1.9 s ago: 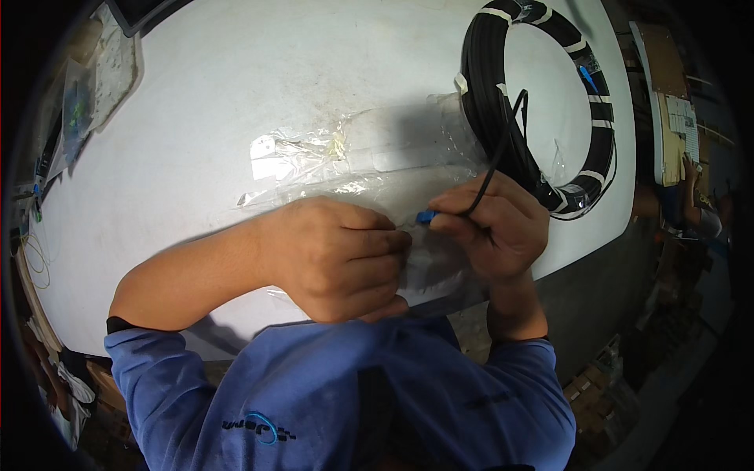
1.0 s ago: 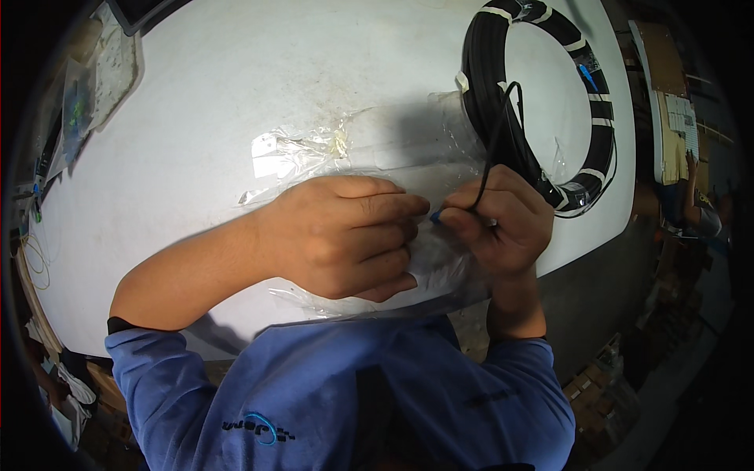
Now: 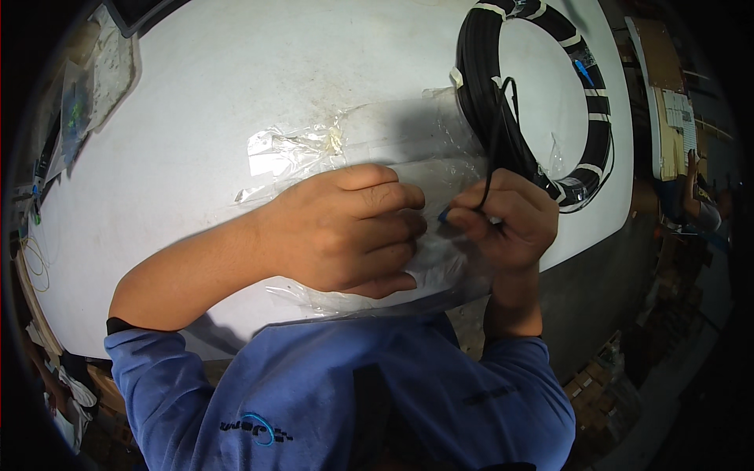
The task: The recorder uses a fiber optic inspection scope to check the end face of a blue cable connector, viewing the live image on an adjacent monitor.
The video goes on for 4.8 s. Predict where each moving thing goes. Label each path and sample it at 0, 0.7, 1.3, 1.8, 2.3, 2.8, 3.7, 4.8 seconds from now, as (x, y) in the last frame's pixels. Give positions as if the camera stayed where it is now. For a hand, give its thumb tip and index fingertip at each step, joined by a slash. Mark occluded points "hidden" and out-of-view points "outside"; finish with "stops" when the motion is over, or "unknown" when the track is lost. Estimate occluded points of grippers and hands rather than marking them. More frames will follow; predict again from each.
right hand: (441, 212)/(465, 197) (430, 231)/(462, 214) (428, 231)/(463, 216) (432, 229)/(463, 212) (448, 217)/(476, 198) (446, 215)/(468, 199) unknown

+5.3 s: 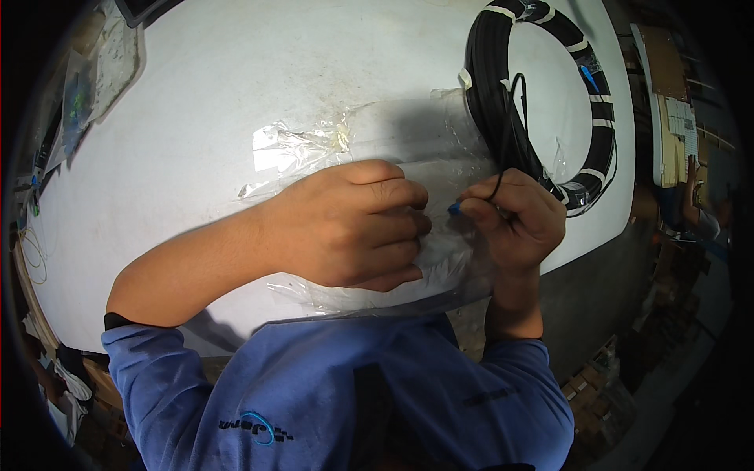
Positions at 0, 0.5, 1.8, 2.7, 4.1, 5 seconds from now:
black fiber cable with blue connector: (455, 208) (457, 213) outside outside stops
left hand: (407, 266)/(403, 244) (408, 267)/(404, 244) (376, 26)/(390, 16) outside outside outside
right hand: (448, 210)/(473, 195) (447, 213)/(471, 199) outside outside outside/(465, 13) outside

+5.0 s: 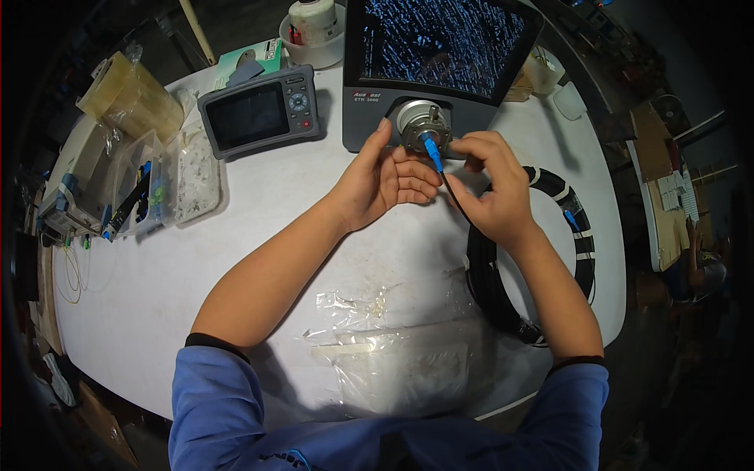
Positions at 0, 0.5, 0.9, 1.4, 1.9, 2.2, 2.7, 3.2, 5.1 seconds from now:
left hand: (376, 114)/(434, 161) (390, 102)/(447, 136) (395, 104)/(447, 135) unknown
right hand: (448, 168)/(453, 156) (428, 163)/(436, 140) (414, 151)/(440, 108) (425, 147)/(440, 114) (427, 151)/(437, 115) (426, 151)/(438, 117) (419, 149)/(436, 113) stops

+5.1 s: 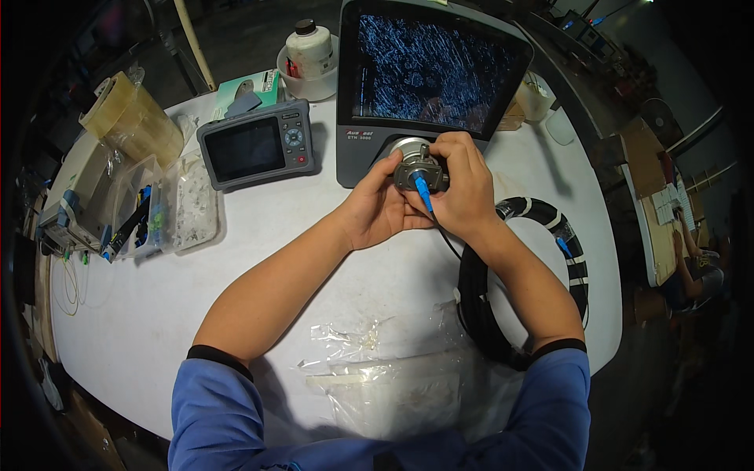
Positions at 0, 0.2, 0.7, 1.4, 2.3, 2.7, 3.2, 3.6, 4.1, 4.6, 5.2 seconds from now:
right hand: (410, 181)/(430, 148) (411, 181)/(429, 148) (411, 182)/(430, 149) (419, 182)/(435, 146) (415, 153)/(425, 152) (419, 151)/(422, 149) stops

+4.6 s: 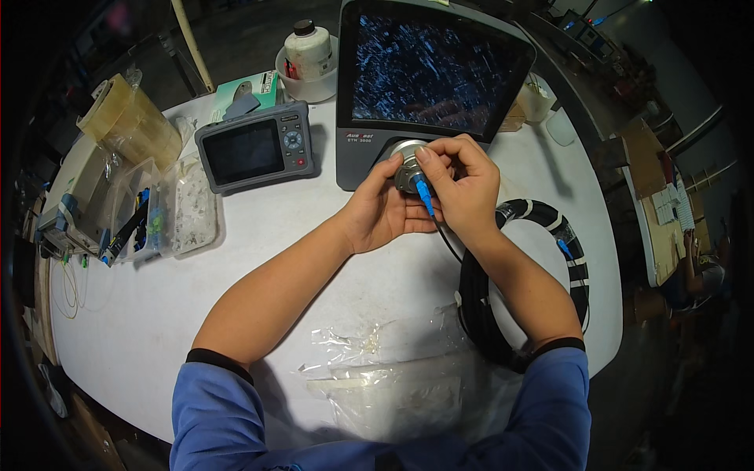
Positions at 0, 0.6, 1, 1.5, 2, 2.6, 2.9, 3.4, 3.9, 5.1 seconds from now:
left hand: (396, 147)/(444, 170) (394, 148)/(441, 175) (391, 148)/(442, 177) (391, 147)/(442, 181) (391, 148)/(440, 182) (388, 149)/(440, 181) (387, 149)/(439, 179) (389, 148)/(440, 182) (391, 149)/(440, 181) (385, 164)/(413, 198)
right hand: (419, 153)/(423, 152) (422, 152)/(423, 148) (448, 168)/(443, 162) (451, 170)/(450, 181) (449, 173)/(447, 180) (446, 166)/(451, 190) (445, 169)/(447, 185) (447, 175)/(448, 180) (448, 169)/(447, 184) (447, 188)/(447, 156)

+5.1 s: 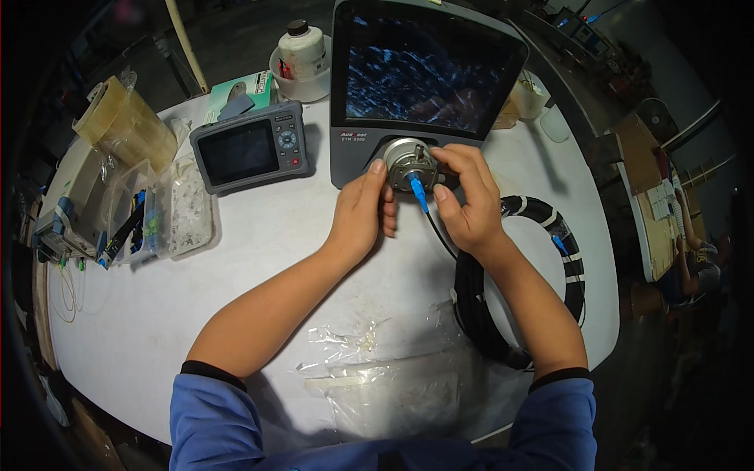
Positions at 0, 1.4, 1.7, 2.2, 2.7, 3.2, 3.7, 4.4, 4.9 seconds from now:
right hand: (439, 185)/(438, 154) (432, 198)/(424, 152) (433, 198)/(427, 153) (423, 191)/(429, 151) (423, 192)/(427, 152) (425, 191)/(427, 151) stops

